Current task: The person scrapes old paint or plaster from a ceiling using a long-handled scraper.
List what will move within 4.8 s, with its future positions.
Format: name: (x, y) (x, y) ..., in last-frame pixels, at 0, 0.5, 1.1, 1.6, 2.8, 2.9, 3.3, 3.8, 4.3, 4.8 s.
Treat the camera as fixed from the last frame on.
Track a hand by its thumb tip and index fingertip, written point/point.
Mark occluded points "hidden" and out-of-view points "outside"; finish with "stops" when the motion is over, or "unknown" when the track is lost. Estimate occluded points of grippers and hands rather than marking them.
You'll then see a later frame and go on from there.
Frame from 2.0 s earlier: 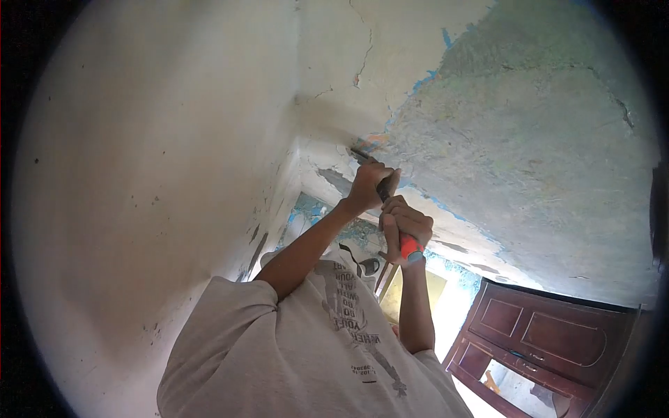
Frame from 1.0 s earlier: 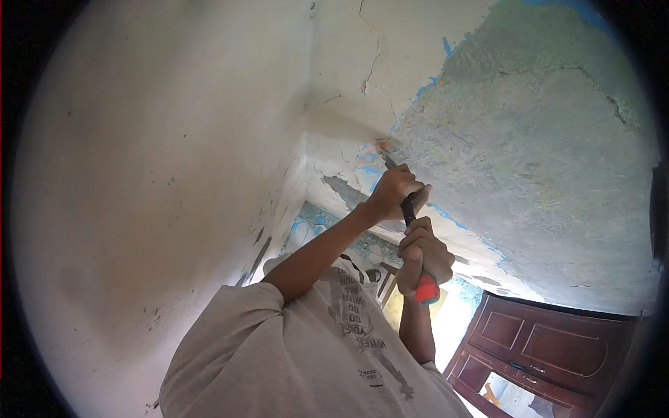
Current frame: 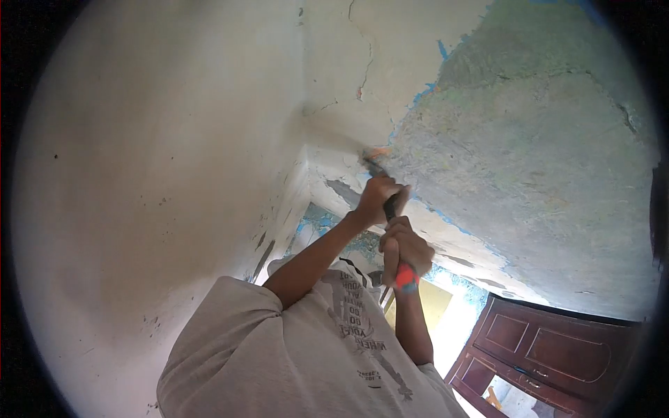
long scraper with black and orange handle: (390, 209) (402, 211) (409, 211) (399, 203) (401, 207) (384, 205) (385, 219) (382, 257) (386, 242) (386, 231)
left hand: (406, 188)/(395, 200) (415, 190)/(400, 199) (420, 188)/(406, 196) (410, 182)/(398, 191) (412, 200)/(399, 200) (396, 204)/(384, 204) (397, 212)/(381, 211) (386, 249)/(387, 243) (384, 197)/(388, 201) (383, 186)/(387, 204)
right hand: (391, 236)/(388, 251) (424, 237)/(408, 254) (439, 243)/(422, 258) (420, 223)/(409, 243) (400, 232)/(397, 247) (392, 226)/(386, 239) (397, 244)/(388, 254) (383, 300)/(387, 280) (384, 281)/(392, 263) (386, 259)/(394, 246)

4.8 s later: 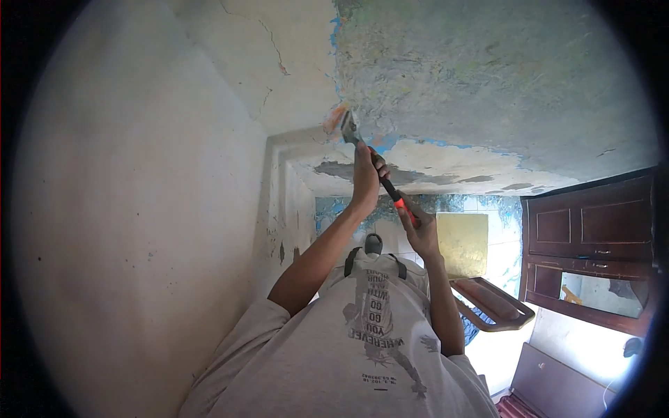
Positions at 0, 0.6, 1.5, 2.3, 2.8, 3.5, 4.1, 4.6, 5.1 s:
long scraper with black and orange handle: (386, 182) (366, 169) (372, 179) (368, 180) (370, 182) (374, 178) (379, 201) (393, 181) (395, 169)
left hand: (359, 142)/(373, 156) (355, 126)/(367, 145) (352, 139)/(367, 157) (360, 139)/(367, 160) (359, 143)/(366, 162) (363, 138)/(372, 159) (360, 150)/(372, 164) (367, 142)/(382, 152) (362, 124)/(376, 134)
right hand: (400, 209)/(402, 192) (368, 179)/(366, 202) (371, 190)/(372, 203) (365, 191)/(365, 200) (364, 191)/(366, 201) (367, 190)/(369, 202) (387, 227)/(381, 235) (419, 228)/(420, 203) (415, 234)/(423, 216)

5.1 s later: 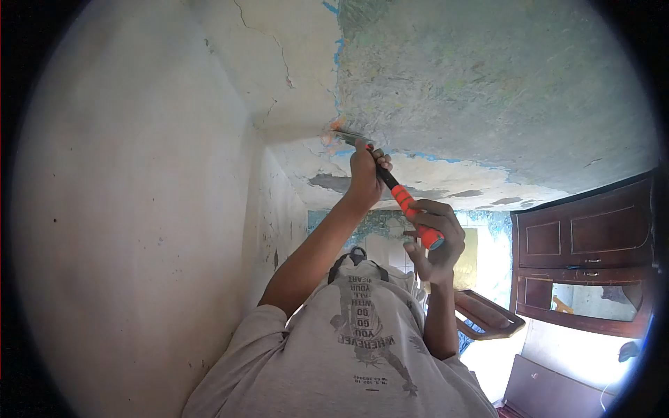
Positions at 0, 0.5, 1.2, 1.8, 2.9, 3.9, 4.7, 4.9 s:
long scraper with black and orange handle: (387, 178) (394, 171) (425, 172) (399, 169) (394, 164) stops
left hand: (357, 137)/(370, 146) (371, 138)/(380, 147) (390, 158)/(383, 160) (407, 149)/(390, 161) (406, 138)/(389, 152) (404, 147)/(387, 158) stops
right hand: (405, 235)/(412, 217) (435, 189)/(415, 212) (495, 195)/(474, 223) (482, 212)/(455, 231) (452, 203)/(444, 228) (452, 203)/(434, 221) (439, 204)/(428, 226) (433, 206)/(424, 225)

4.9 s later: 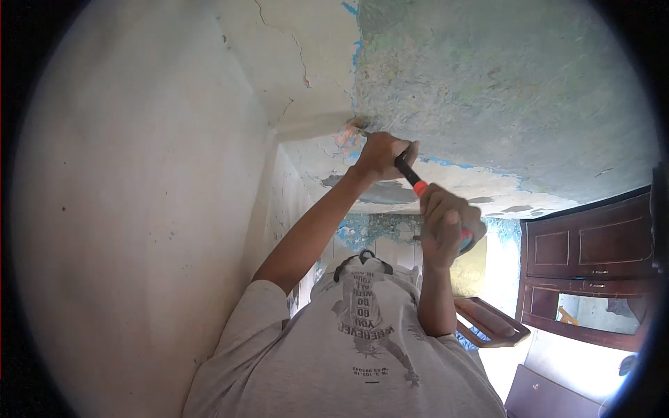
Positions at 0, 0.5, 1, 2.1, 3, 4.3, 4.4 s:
right hand: (449, 211)/(438, 230) (463, 211)/(450, 233) (436, 193)/(428, 216) (440, 199)/(430, 223) (469, 212)/(454, 232) (463, 215)/(451, 236) (453, 214)/(441, 236)

